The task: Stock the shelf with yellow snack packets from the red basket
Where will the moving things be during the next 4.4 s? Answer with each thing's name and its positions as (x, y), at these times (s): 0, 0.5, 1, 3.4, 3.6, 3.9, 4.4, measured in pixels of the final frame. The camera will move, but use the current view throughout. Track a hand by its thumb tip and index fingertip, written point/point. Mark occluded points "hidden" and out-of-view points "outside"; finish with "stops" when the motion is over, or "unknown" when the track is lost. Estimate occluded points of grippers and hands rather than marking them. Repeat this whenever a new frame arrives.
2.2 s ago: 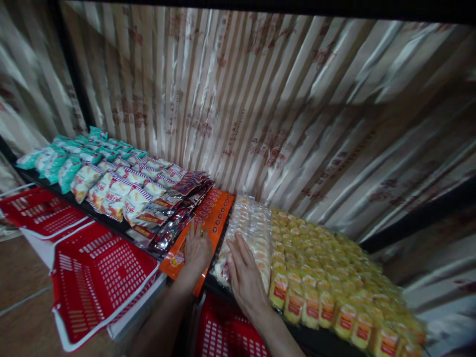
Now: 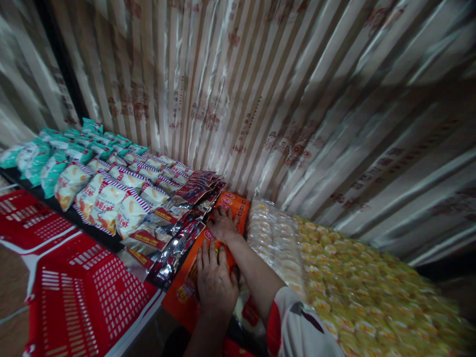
orange snack packet: (199, 281) (200, 277) (200, 278) (192, 289) stops
left hand: (233, 265)/(222, 246) (225, 262)/(223, 246) (226, 262)/(222, 245) outside outside outside outside

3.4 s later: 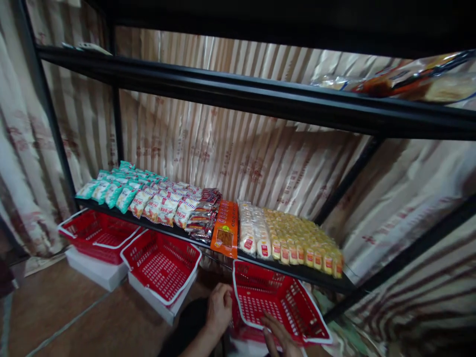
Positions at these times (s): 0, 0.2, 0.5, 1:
left hand: (225, 297)/(234, 295) (217, 299)/(227, 296) (191, 286)/(201, 283) (135, 266)/(143, 262)

